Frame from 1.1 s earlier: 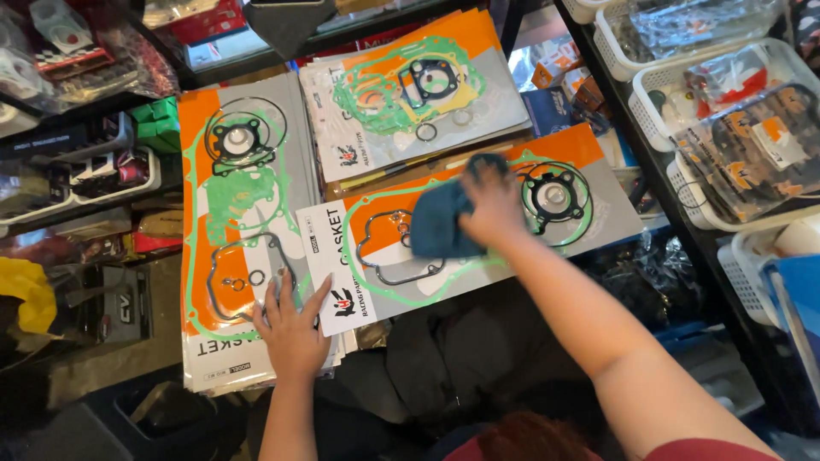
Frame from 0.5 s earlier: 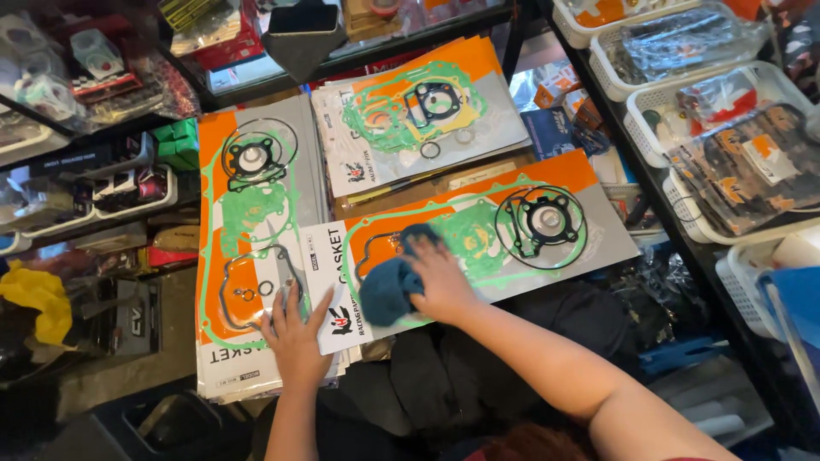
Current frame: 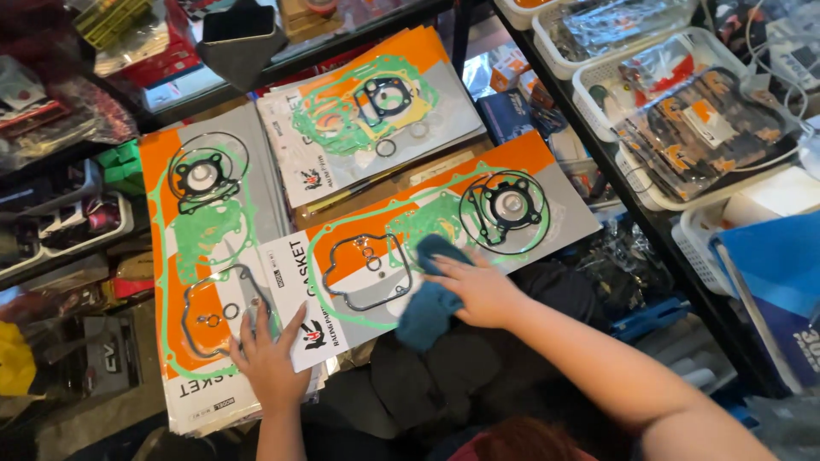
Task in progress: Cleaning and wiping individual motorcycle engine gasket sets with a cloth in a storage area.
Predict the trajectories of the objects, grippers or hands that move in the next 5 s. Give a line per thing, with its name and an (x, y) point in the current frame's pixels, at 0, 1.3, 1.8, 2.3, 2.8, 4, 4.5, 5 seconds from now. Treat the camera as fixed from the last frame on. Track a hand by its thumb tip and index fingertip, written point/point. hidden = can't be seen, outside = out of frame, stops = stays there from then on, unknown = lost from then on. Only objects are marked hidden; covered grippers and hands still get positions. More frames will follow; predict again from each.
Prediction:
dark teal cloth: (432, 297) (457, 211) (473, 200) (497, 189) (533, 215) (497, 168) (361, 289) (435, 262)
long orange and grey gasket set pack: (429, 247) (413, 237) (411, 233) (415, 239) (426, 249) stops
right hand: (455, 306)/(428, 274) (458, 218)/(463, 181) (473, 197)/(480, 167) (500, 190)/(510, 152) (557, 210)/(560, 187) (496, 174)/(522, 147) (383, 315)/(360, 277) (449, 269)/(442, 225)

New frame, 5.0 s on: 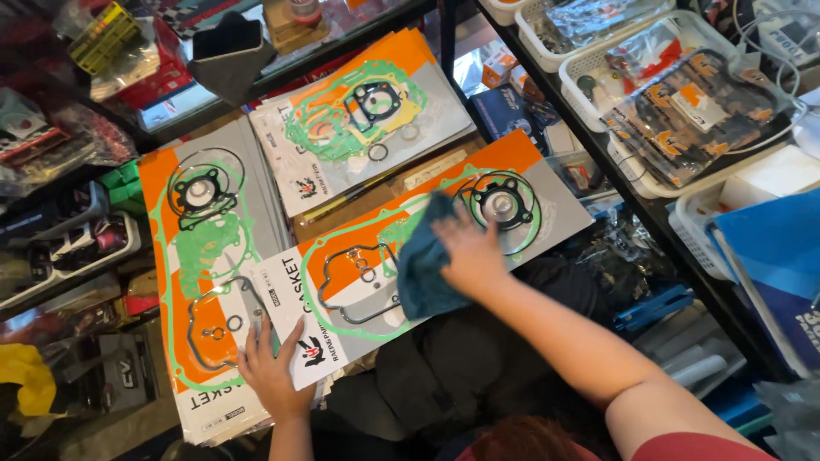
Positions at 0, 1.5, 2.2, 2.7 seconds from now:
dark teal cloth: (428, 261) (374, 324) (443, 292) (507, 236)
right hand: (443, 268)/(434, 224) (393, 344)/(363, 321) (458, 293)/(447, 274) (524, 228)/(514, 186)

